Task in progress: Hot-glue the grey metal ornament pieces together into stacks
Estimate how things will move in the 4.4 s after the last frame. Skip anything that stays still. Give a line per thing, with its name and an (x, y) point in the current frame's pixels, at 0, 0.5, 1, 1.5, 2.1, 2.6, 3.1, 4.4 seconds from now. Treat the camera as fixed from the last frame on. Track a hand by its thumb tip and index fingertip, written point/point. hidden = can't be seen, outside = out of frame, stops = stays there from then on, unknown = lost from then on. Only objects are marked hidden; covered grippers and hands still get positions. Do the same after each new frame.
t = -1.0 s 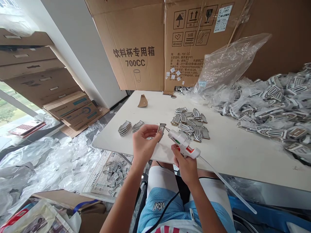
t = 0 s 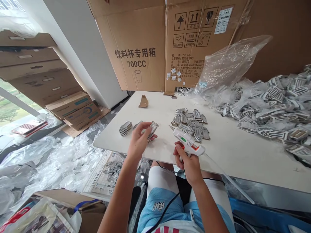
white hot glue gun: (188, 142) (189, 142) (189, 141) (188, 140) (188, 140) (204, 141) stops
grey metal ornament piece: (151, 130) (146, 126) (140, 118) (141, 122) stops
grey metal ornament piece: hidden hidden hidden hidden hidden (186, 133) (180, 131) (182, 140)
left hand: (153, 126)/(153, 125) (153, 128)/(149, 122) (141, 121)/(139, 117) (140, 125)/(139, 121) (143, 124)/(141, 121) (163, 120)/(160, 119) (183, 133)/(183, 131) (179, 139)/(181, 137)
right hand: (178, 145)/(175, 146) (178, 144)/(176, 147) (178, 143)/(175, 146) (179, 143)/(176, 145) (178, 143)/(176, 145) (192, 138)/(189, 143) (194, 140)/(192, 141) (192, 140)/(193, 141)

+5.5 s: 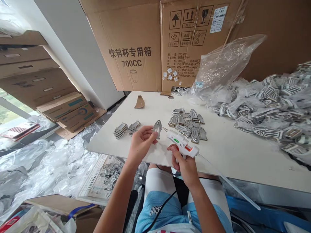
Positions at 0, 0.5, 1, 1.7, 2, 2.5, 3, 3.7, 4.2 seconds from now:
white hot glue gun: (183, 144) (182, 145) (180, 145) (180, 145) (184, 145) (179, 147) stops
grey metal ornament piece: (157, 129) (159, 132) (157, 132) (155, 128) (149, 128) (150, 133) (154, 137) stops
left hand: (160, 131)/(156, 130) (162, 136)/(158, 133) (159, 135)/(157, 132) (156, 133)/(153, 127) (155, 131)/(153, 132) (155, 132)/(150, 127) stops

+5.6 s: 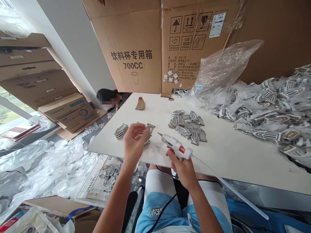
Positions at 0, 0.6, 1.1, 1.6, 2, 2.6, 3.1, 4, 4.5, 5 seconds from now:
white hot glue gun: (176, 146) (183, 143) (183, 143) (196, 143) (203, 145) (193, 142) (186, 146) (183, 147) (184, 146) (181, 146)
grey metal ornament piece: (148, 131) (137, 130) (136, 127) stops
grey metal ornament piece: hidden hidden hidden hidden hidden (166, 138) (159, 130) stops
left hand: (150, 129)/(145, 127) (142, 133)/(143, 126) (138, 136)/(144, 131) (141, 135)/(147, 128) (178, 134)/(186, 129) (169, 139)/(167, 137) (162, 133)/(157, 133) (164, 136)/(156, 130) (158, 136)/(158, 130) (158, 134)/(156, 130)
right hand: (171, 149)/(169, 151) (175, 146)/(172, 146) (175, 146)/(172, 146) (185, 143)/(182, 145) (192, 143)/(189, 146) (183, 143)/(179, 147) (176, 150)/(172, 155) (174, 149)/(173, 155) (175, 148)/(173, 151) (173, 149)/(173, 153)

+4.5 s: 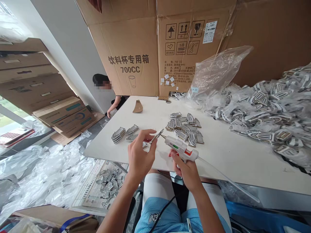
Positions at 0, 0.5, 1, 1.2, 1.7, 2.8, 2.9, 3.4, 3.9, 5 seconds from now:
grey metal ornament piece: (156, 137) (155, 136) (145, 134) (149, 136) (156, 141) (156, 141) (156, 141) (156, 142) (156, 142) (129, 134)
left hand: (155, 140)/(155, 133) (155, 138)/(153, 134) (153, 134)/(151, 131) (153, 134)/(150, 133) (159, 139)/(156, 133) (159, 139)/(156, 134) (159, 139)/(156, 134) (159, 140)/(157, 134) (159, 140)/(157, 135) (134, 130)/(132, 127)
right hand: (172, 151)/(171, 155) (170, 152)/(171, 156) (174, 155)/(170, 154) (173, 155)/(169, 157) (172, 155)/(169, 159) (172, 153)/(170, 161) (172, 153)/(171, 161) (172, 154)/(170, 161) (172, 153)/(170, 161) (174, 152)/(172, 158)

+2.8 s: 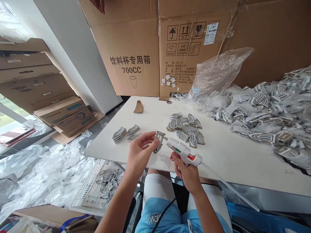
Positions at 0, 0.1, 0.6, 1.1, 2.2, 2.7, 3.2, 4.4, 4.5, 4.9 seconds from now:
white hot glue gun: (184, 151) (185, 152) (184, 152) (184, 152) (185, 148) (186, 147) (186, 146) (189, 146) (189, 146) (195, 145)
grey metal ornament piece: (158, 141) (158, 141) (158, 142) (158, 142) (131, 133) (130, 135) (132, 126) stops
left hand: (161, 139)/(158, 134) (161, 139)/(157, 134) (161, 140)/(158, 134) (160, 140)/(158, 135) (135, 130)/(134, 127) (136, 136)/(136, 130) (137, 125)/(136, 120) (135, 130)/(138, 126) (135, 130)/(138, 126) (149, 127)/(149, 122)
right hand: (173, 154)/(172, 161) (173, 154)/(172, 161) (173, 154)/(171, 161) (173, 153)/(171, 161) (176, 153)/(173, 158) (176, 151)/(175, 156) (177, 150)/(175, 155) (179, 149)/(177, 154) (179, 149)/(177, 154) (184, 145)/(182, 151)

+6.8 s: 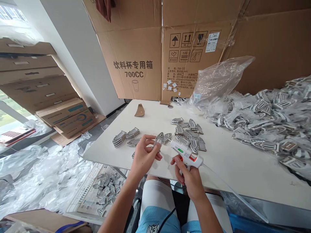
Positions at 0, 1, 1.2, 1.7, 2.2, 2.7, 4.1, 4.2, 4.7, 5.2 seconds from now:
white hot glue gun: (187, 153) (183, 159) (183, 158) (181, 158) (187, 160) (186, 161) (184, 162) (184, 162) (182, 159) (188, 156)
grey metal ornament piece: (158, 141) (157, 145) (156, 144) (156, 142) (155, 140) (148, 143) (157, 152) (157, 152) (154, 147) (146, 143)
left hand: (162, 141)/(156, 139) (161, 145)/(155, 143) (160, 145)/(156, 142) (156, 146)/(156, 141) (157, 142)/(153, 137) (156, 141)/(151, 138) (161, 147)/(158, 139) (161, 147)/(158, 139) (158, 146)/(158, 139) (150, 138)/(149, 134)
right hand: (176, 157)/(173, 164) (173, 159)/(171, 167) (172, 159)/(171, 167) (172, 159)/(172, 165) (175, 163)/(170, 164) (174, 163)/(170, 168) (172, 161)/(171, 169) (172, 161)/(170, 169) (172, 160)/(170, 166) (177, 160)/(173, 166)

